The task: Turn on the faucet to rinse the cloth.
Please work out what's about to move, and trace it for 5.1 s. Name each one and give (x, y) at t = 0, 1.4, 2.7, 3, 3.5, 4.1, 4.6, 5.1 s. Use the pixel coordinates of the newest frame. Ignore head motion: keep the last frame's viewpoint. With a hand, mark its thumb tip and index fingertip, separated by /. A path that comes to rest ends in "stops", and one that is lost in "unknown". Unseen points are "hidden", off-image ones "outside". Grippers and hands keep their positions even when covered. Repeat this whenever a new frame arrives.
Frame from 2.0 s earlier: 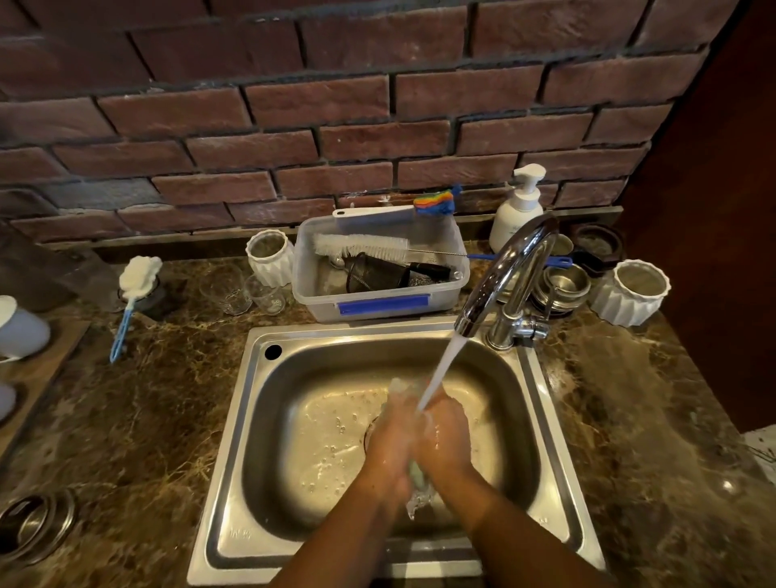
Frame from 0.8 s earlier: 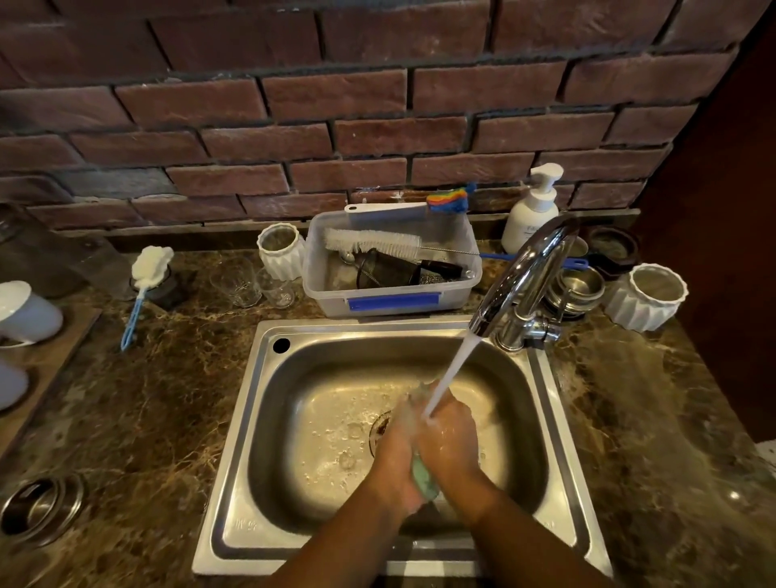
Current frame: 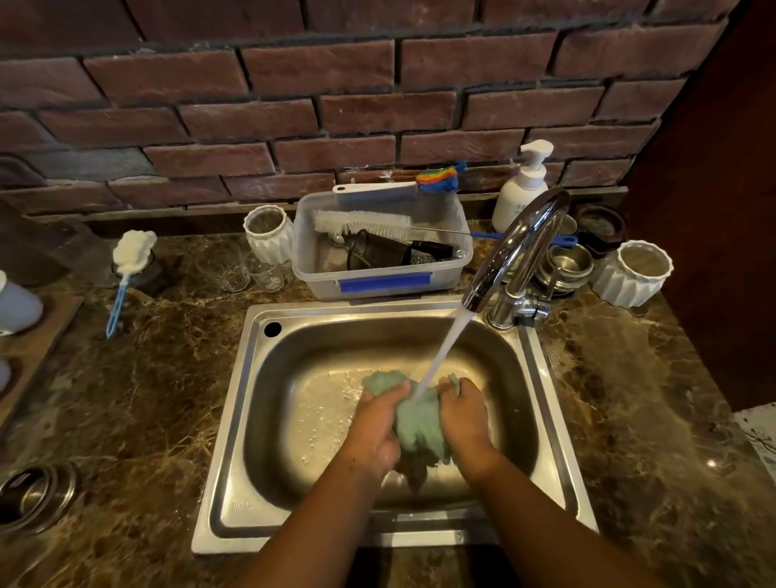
green cloth: (418, 421) (413, 437) (394, 440) (416, 450) (408, 437) (425, 453) (405, 452) (397, 415)
left hand: (415, 387)/(413, 383) (399, 402)/(402, 407) (392, 396)/(411, 410) (411, 398)/(423, 407) (396, 396)/(418, 417) (420, 403)/(431, 410) (395, 388)/(412, 399) (381, 389)/(401, 402)
right hand: (445, 381)/(438, 392) (436, 402)/(430, 409) (401, 399)/(395, 413) (424, 407)/(417, 420) (396, 404)/(399, 424) (436, 394)/(428, 410) (405, 390)/(399, 402) (386, 396)/(380, 411)

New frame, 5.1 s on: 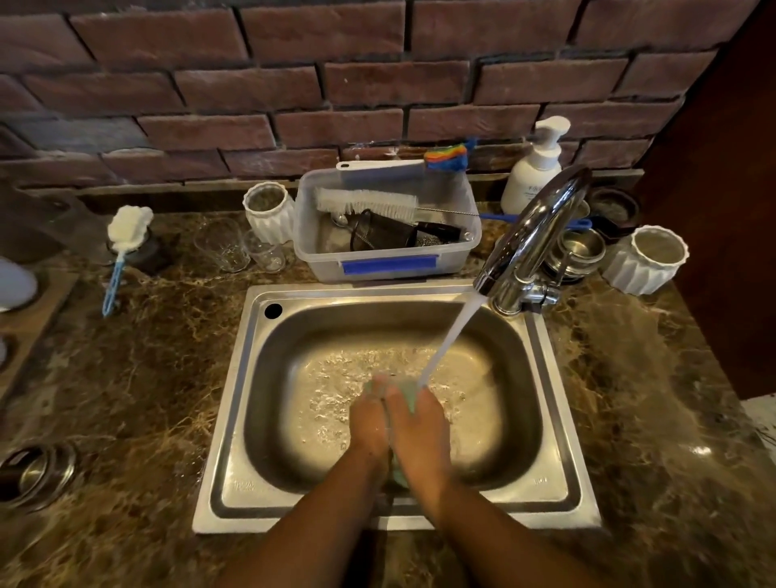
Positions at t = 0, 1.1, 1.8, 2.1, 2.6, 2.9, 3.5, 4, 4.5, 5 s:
green cloth: (400, 400) (404, 422) (421, 421) (399, 418) (432, 426) (406, 432) (424, 427) (415, 419) (405, 412) (404, 413)
left hand: (385, 373)/(405, 387) (397, 369)/(415, 385) (413, 374)/(435, 390) (380, 367)/(417, 382) (423, 379)/(439, 390) (395, 379)/(417, 395) (409, 377)/(434, 400) (389, 359)/(419, 387) (379, 349)/(407, 375) (387, 345)/(413, 377)
right hand: (390, 381)/(383, 396) (408, 379)/(405, 389) (434, 367)/(426, 378) (396, 369)/(396, 380) (442, 370)/(437, 379) (403, 380)/(404, 391) (437, 378)/(431, 387) (428, 384)/(422, 395) (413, 380)/(409, 389) (408, 375)/(404, 387)

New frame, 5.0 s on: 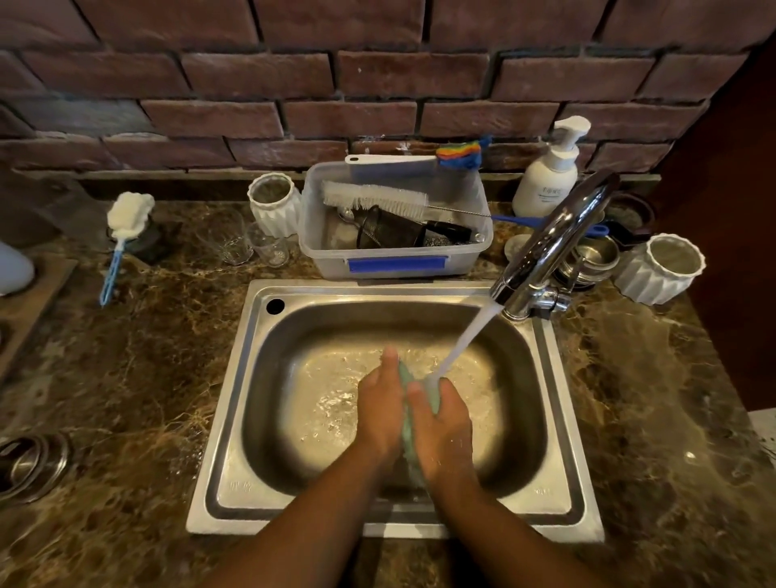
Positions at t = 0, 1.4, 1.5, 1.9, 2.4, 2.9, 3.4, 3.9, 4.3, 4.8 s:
green cloth: (407, 418) (414, 444) (425, 455) (416, 430) (420, 427) (431, 416) (410, 423) (403, 406) (409, 415) (408, 418)
left hand: (393, 348)/(418, 381) (410, 392)/(432, 404) (411, 400)/(439, 409) (407, 375)/(430, 388) (410, 377)/(435, 387) (418, 368)/(436, 389) (398, 372)/(408, 384) (394, 363)/(417, 379) (397, 361)/(417, 379) (398, 366)/(421, 384)
right hand: (413, 379)/(409, 391) (406, 379)/(402, 390) (413, 383)/(417, 382) (426, 374)/(420, 382) (430, 376)/(426, 386) (448, 372)/(437, 384) (420, 381)/(411, 393) (405, 370)/(402, 381) (415, 376)/(412, 386) (417, 382)/(412, 397)

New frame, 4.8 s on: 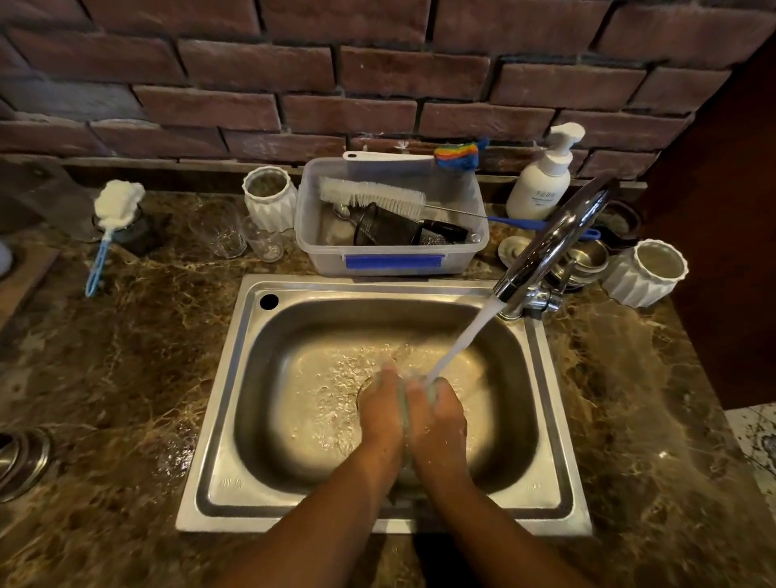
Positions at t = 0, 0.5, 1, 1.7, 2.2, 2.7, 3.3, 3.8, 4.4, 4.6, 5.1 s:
green cloth: (404, 415) (404, 411) (417, 400) (415, 414) (402, 396) (402, 411) (424, 414) (422, 412) (410, 401) (414, 411) (420, 402)
left hand: (394, 363)/(416, 381) (396, 359)/(421, 377) (409, 367)/(434, 386) (404, 363)/(423, 380) (403, 361)/(417, 375) (397, 355)/(417, 379) (423, 366)/(436, 374) (423, 365)/(431, 377) (397, 349)/(416, 366) (412, 354)/(434, 367) (416, 353)/(442, 378)
right hand: (414, 379)/(408, 394) (409, 370)/(409, 383) (417, 375)/(416, 384) (425, 371)/(415, 381) (404, 361)/(401, 378) (404, 376)/(401, 389) (432, 363)/(427, 370) (433, 368)/(424, 377) (420, 359)/(410, 374) (416, 363)/(414, 368) (439, 349)/(424, 366)

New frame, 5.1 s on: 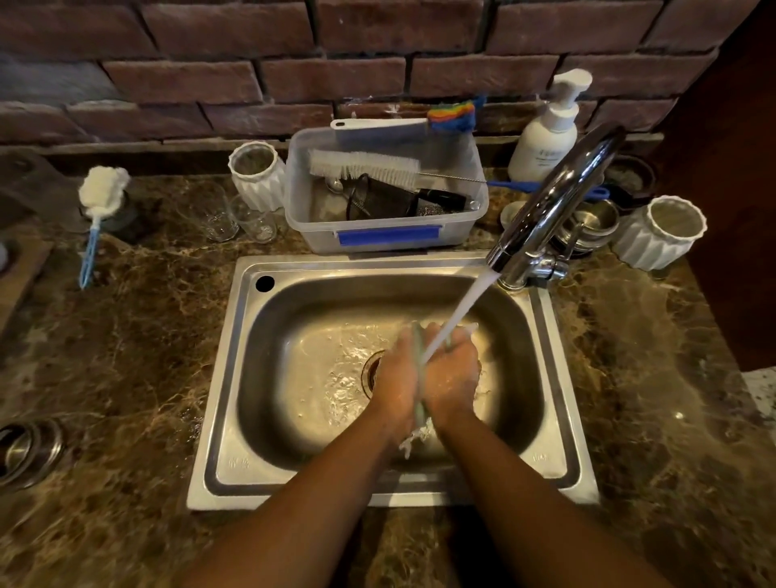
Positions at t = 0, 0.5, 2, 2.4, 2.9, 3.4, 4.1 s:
green cloth: (420, 378) (418, 382) (422, 379) (430, 389) (415, 385) (414, 375) (410, 382)
left hand: (414, 329)/(441, 353) (408, 330)/(431, 351) (409, 331)/(430, 353) (428, 343)/(442, 359) (413, 352)/(409, 360) (418, 347)/(412, 331) (401, 353)/(412, 375)
right hand: (437, 324)/(424, 342) (428, 339)/(417, 346) (431, 341)/(416, 349) (438, 345)/(423, 352) (426, 339)/(430, 354) (434, 358)/(393, 374) (424, 358)/(417, 339)

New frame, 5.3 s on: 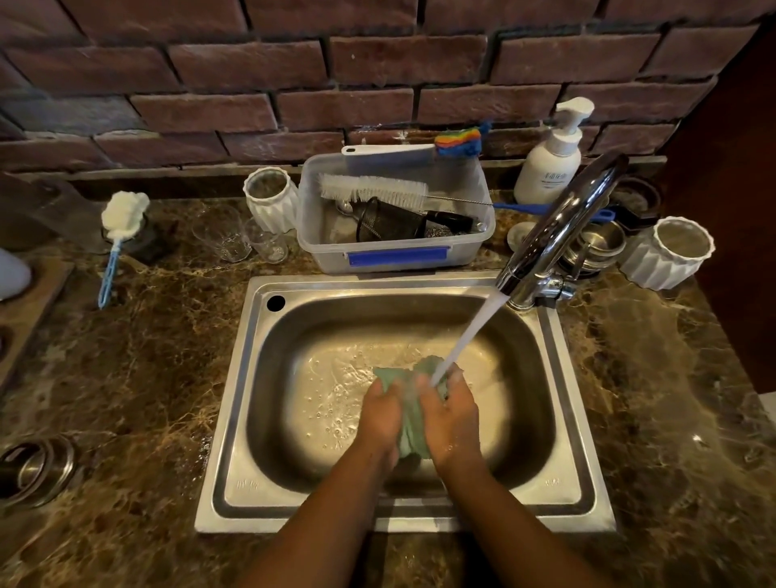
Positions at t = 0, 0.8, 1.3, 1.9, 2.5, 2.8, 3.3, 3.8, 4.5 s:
green cloth: (412, 409) (424, 424) (417, 412) (417, 416) (423, 411) (416, 403) (409, 380) (414, 385) (423, 412)
left hand: (409, 376)/(413, 377) (419, 375)/(431, 389) (423, 393)/(431, 386) (404, 394)/(414, 412) (396, 383)/(402, 374) (422, 374)/(445, 381) (416, 365)/(433, 372) (420, 369)/(436, 375) (423, 374)/(431, 379)
right hand: (421, 372)/(420, 374) (434, 381)/(428, 383) (434, 376)/(421, 385) (428, 382)/(426, 374) (442, 398)/(441, 380) (413, 364)/(411, 371) (410, 361)/(413, 363) (413, 364)/(411, 374) (445, 369)/(437, 385)

